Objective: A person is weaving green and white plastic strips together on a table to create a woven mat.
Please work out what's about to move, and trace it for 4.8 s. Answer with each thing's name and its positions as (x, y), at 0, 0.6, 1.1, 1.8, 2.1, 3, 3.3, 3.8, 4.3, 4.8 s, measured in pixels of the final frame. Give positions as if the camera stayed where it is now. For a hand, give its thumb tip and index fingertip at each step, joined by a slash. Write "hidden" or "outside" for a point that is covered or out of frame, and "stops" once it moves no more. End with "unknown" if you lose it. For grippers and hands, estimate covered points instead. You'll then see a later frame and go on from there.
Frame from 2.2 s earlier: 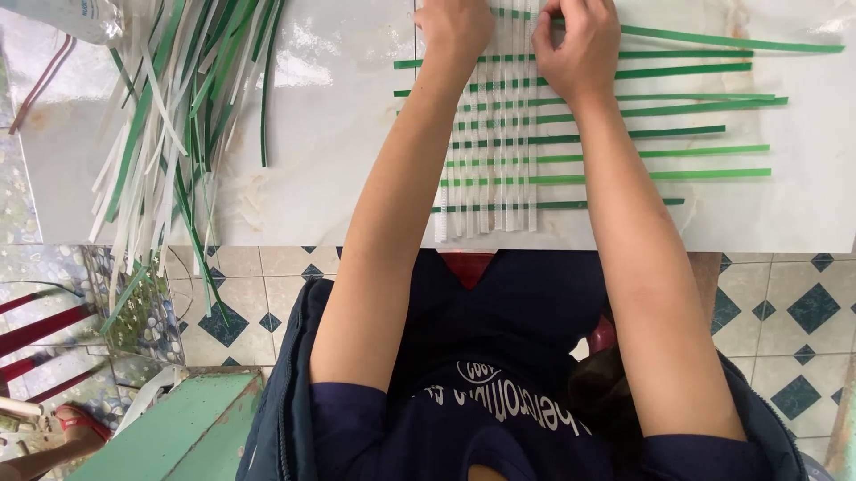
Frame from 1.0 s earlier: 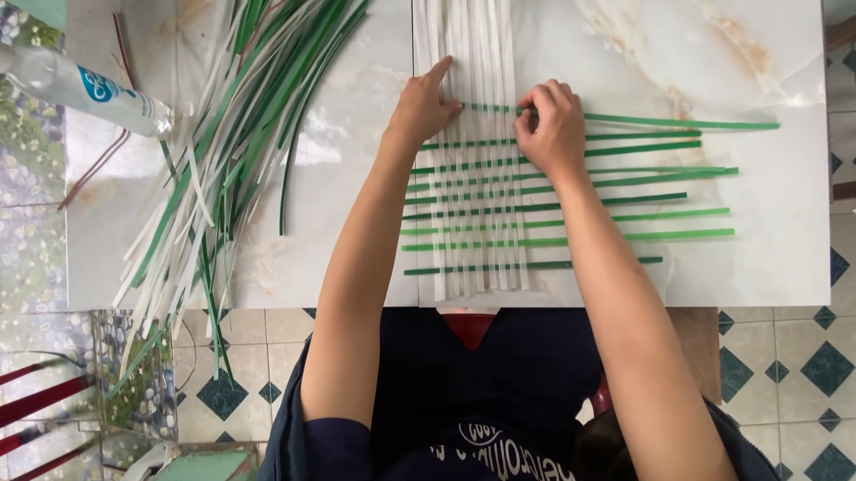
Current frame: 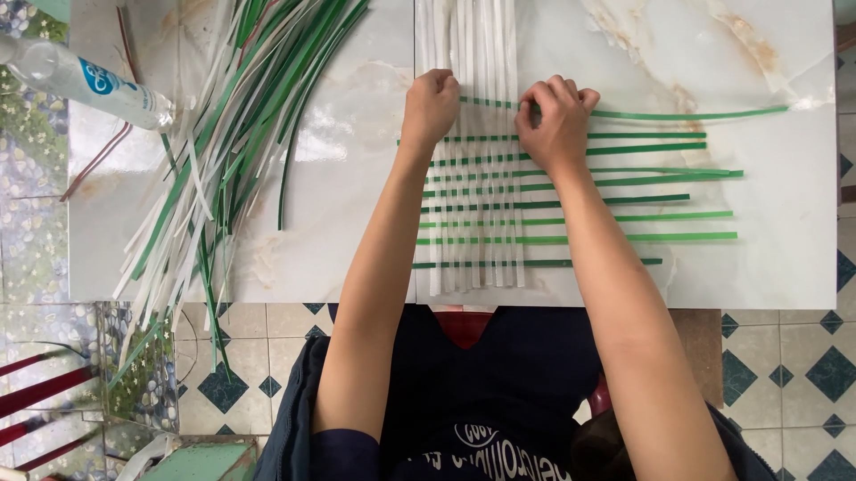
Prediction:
long green plastic strip: (615, 115) (618, 109) (614, 109) (616, 105) (617, 109) (616, 113) (616, 109) (612, 100) (607, 90) (607, 88)
left hand: (447, 80)/(449, 73) (450, 86)/(449, 81) (449, 83)/(444, 72) (452, 78)/(449, 71) (453, 83)/(461, 82) (443, 87)/(458, 90) (450, 101)/(459, 98) (449, 102)/(451, 105) (431, 88)/(446, 84) (435, 88)/(445, 78)
right hand: (528, 105)/(526, 109) (524, 106)/(524, 111) (525, 105)/(524, 111) (526, 103)/(527, 108) (526, 107)/(525, 112) (531, 113)/(533, 109) (530, 110)/(528, 105) (530, 101)/(528, 102) (532, 94)/(526, 93) (530, 93)/(524, 92)

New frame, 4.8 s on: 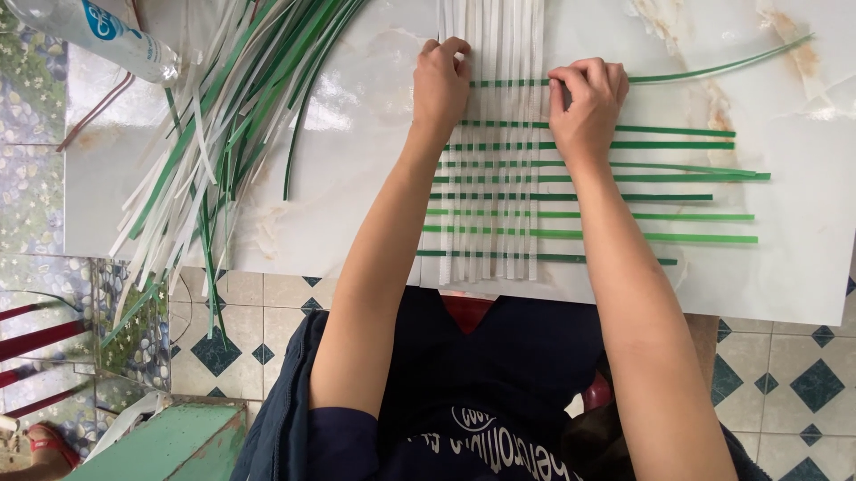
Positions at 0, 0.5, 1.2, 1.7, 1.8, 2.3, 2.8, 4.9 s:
left hand: (455, 63)/(467, 54) (453, 53)/(462, 56) (458, 51)/(455, 54) (453, 65)/(454, 54) (459, 63)/(461, 57) (465, 77)/(459, 61) (459, 86)/(466, 73) unknown

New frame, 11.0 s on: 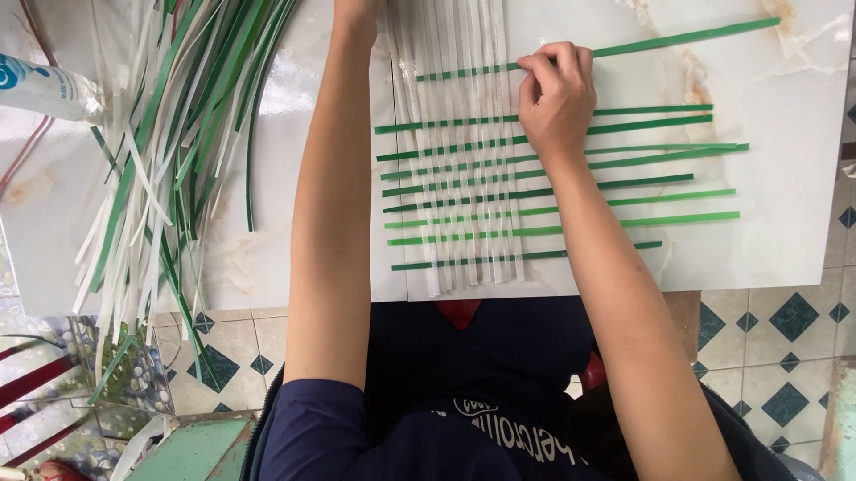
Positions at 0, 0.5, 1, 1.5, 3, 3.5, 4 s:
long green plastic strip: (598, 53) (596, 53) (596, 53) (593, 58) (573, 70) stops
left hand: (363, 0)/(365, 5) (324, 45)/(329, 53) unknown
right hand: (539, 74)/(520, 65) (538, 73)/(519, 64) (538, 74)/(520, 65) (537, 77)/(518, 70) (527, 72)/(519, 74) stops

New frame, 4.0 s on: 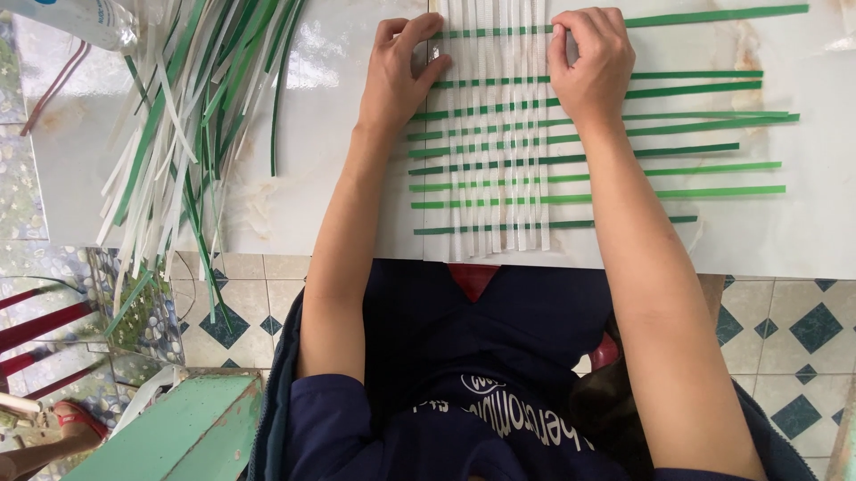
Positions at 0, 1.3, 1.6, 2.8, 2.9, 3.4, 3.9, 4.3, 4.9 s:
green and white woven mat: (496, 140) (496, 140) (496, 140) (496, 140) (500, 141) (499, 130) stops
left hand: (444, 61)/(439, 22) (441, 63)/(437, 21) (440, 137)/(442, 39) (449, 196)/(439, 108) (451, 196)/(440, 109) (444, 181)/(449, 96) (441, 169)/(452, 88) (438, 170)/(451, 97) (496, 74)/(464, 9)

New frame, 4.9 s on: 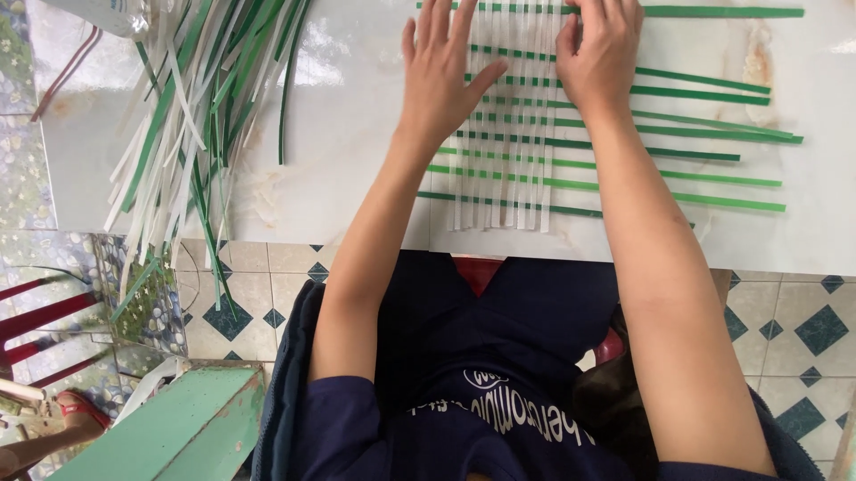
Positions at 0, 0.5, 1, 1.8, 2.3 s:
long green plastic strip: (610, 11) (611, 34) stops
left hand: (502, 65)/outside (505, 48)/outside (504, 52)/(472, 14) (504, 50)/(471, 17) (476, 53)/(472, 19)
right hand: (578, 21)/(570, 9) (590, 31)/(584, 29) (601, 30)/(586, 24) (576, 38)/(574, 33) (573, 48)/outside

